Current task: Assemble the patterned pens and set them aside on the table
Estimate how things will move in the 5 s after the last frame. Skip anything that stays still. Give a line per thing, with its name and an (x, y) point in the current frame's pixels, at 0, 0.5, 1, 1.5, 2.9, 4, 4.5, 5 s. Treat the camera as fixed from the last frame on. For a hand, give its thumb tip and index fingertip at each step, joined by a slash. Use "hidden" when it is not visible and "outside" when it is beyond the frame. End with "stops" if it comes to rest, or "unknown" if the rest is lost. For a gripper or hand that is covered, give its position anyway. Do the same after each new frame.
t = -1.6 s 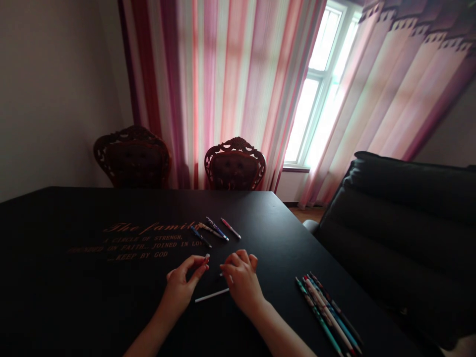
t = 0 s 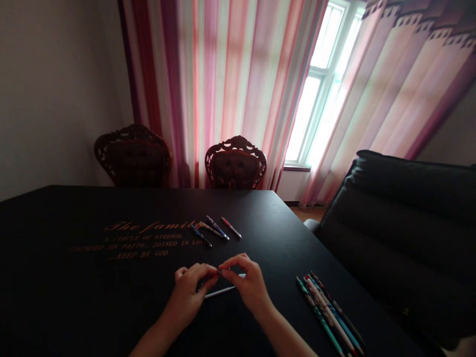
red patterned pen barrel: (205, 280) (198, 268) (195, 267) (202, 276) (208, 280) stops
white pen refill: (216, 293) (215, 294) (227, 267) stops
translucent white pen grip section: (242, 276) (242, 276) (242, 276) (242, 276) (242, 276) (250, 253) (249, 257) (248, 257)
left hand: (217, 280)/(221, 277) (205, 267)/(208, 264) (201, 269)/(207, 267) (208, 277)/(214, 277) (216, 279)/(219, 277) stops
right hand: (224, 271)/(222, 269) (223, 286)/(222, 280) (237, 268)/(236, 271) (235, 270)/(234, 273) (241, 252)/(241, 252) (255, 254)/(252, 253) (252, 256)/(249, 255) (252, 256)/(248, 255)

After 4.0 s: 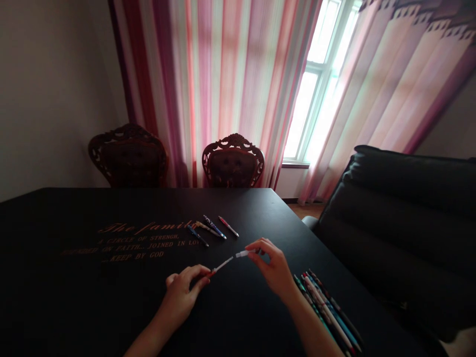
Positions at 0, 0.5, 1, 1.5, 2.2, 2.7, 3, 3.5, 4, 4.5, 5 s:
white pen refill: (221, 266) (222, 267) (222, 269) (221, 276) hidden hidden hidden hidden hidden hidden hidden
translucent white pen grip section: (245, 253) (244, 257) (243, 257) (237, 268) (230, 278) (229, 275) (229, 273) (229, 272) (229, 274) (229, 277) (230, 279)
left hand: (209, 278)/(211, 276) (209, 280)/(213, 277) (209, 280)/(213, 278) (209, 283)/(215, 283) (211, 287)/(217, 286) (211, 282)/(216, 282) stops
right hand: (250, 253)/(247, 253) (247, 256)/(244, 255) (247, 256)/(243, 255) (239, 267)/(236, 265) (231, 268)/(237, 286) (230, 273)/(233, 278) (230, 274)/(231, 275) (229, 274)/(231, 275) (229, 274)/(232, 277) (230, 271)/(234, 283) (229, 271)/(233, 287)

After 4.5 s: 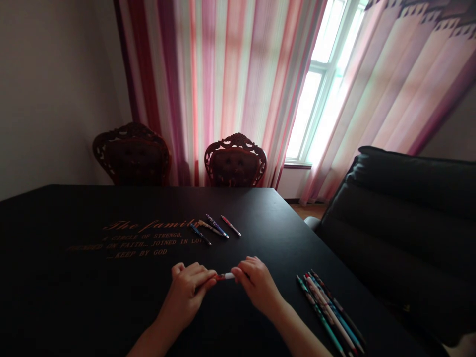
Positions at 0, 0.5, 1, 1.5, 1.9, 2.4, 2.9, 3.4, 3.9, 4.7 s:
red patterned pen barrel: (210, 279) (211, 279) (213, 274) (216, 264) (214, 264) (219, 268) (323, 261) (331, 291) (325, 291) hidden
translucent white pen grip section: (233, 276) (234, 278) (234, 271) (241, 265) (239, 267) (239, 272) (345, 279) hidden hidden hidden
dark patterned pen: (201, 234) (201, 234) (201, 234) (201, 234) (201, 234) (201, 234) (201, 234) (201, 234) (201, 234) (218, 279)
left hand: (217, 282)/(221, 278) (216, 282)/(221, 277) (215, 277)/(216, 265) (199, 255)/(212, 259) (198, 255)/(209, 259) (207, 264)/(209, 259) (208, 263)/(208, 256) (213, 267)/(212, 262) (210, 272)/(213, 265) (208, 285)/(214, 278)
right hand: (233, 269)/(237, 281) (233, 270)/(236, 285) (233, 269)/(235, 274) (236, 265)/(238, 267) (234, 268)/(236, 269) (232, 270)/(235, 273) (340, 274)/(338, 279) (352, 308)/(349, 306) (218, 258)/(218, 249) (226, 261)/(233, 285)

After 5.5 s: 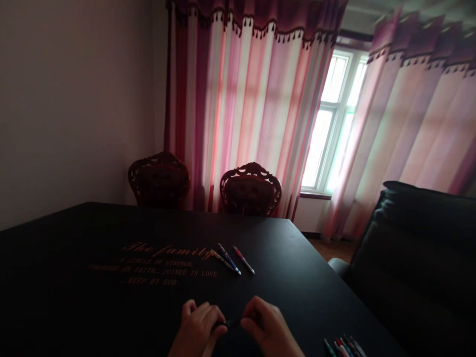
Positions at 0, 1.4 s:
right hand: (243, 321)/(246, 327) (252, 309)/(251, 311)

